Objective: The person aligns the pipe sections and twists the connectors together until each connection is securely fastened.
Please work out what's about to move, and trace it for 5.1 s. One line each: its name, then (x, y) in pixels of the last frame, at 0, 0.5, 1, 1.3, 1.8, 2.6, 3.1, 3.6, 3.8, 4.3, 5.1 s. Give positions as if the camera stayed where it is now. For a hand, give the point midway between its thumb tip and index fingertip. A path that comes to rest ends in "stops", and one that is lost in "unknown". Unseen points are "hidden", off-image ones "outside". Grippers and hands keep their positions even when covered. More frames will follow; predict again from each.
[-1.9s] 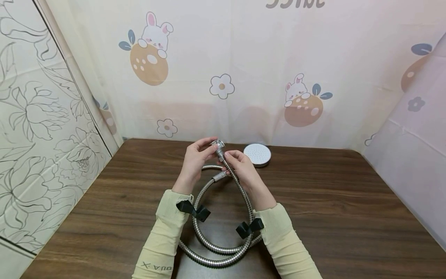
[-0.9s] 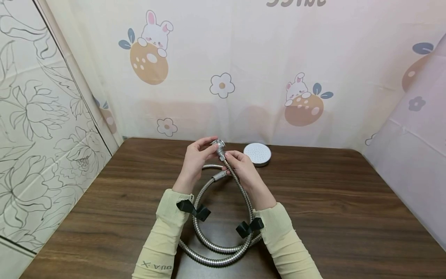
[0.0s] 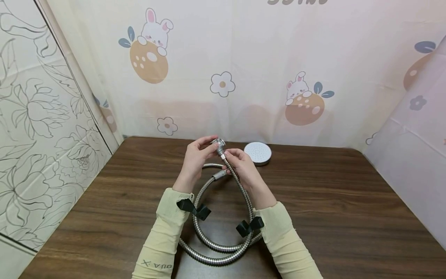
chrome angle valve: (220, 144) (220, 144) (219, 144) (220, 144) (220, 144) (221, 146) (218, 149) (218, 153) (218, 156) (220, 162) (222, 174)
flexible metal shower hose: (251, 211) (251, 211) (251, 211) (251, 211) (251, 211) (251, 211) (250, 213) (254, 214) (255, 216) (257, 221) (258, 230)
left hand: (225, 141) (225, 141) (225, 141) (226, 141) (226, 140) (225, 142) (221, 147) (221, 152) (221, 154) (222, 161) (224, 172)
right hand: (231, 153) (229, 156) (228, 155) (230, 153) (230, 154) (230, 155) (230, 164) (234, 171) (235, 173) (238, 181) (240, 193)

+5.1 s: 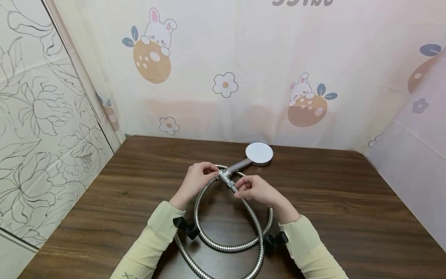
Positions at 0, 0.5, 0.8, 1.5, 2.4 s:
chrome angle valve: (224, 175) (228, 180) (228, 183) (231, 185) (232, 188)
left hand: (226, 173) (229, 177) (230, 180) (233, 185) (237, 193)
right hand: (242, 194) (245, 198) (247, 202) stops

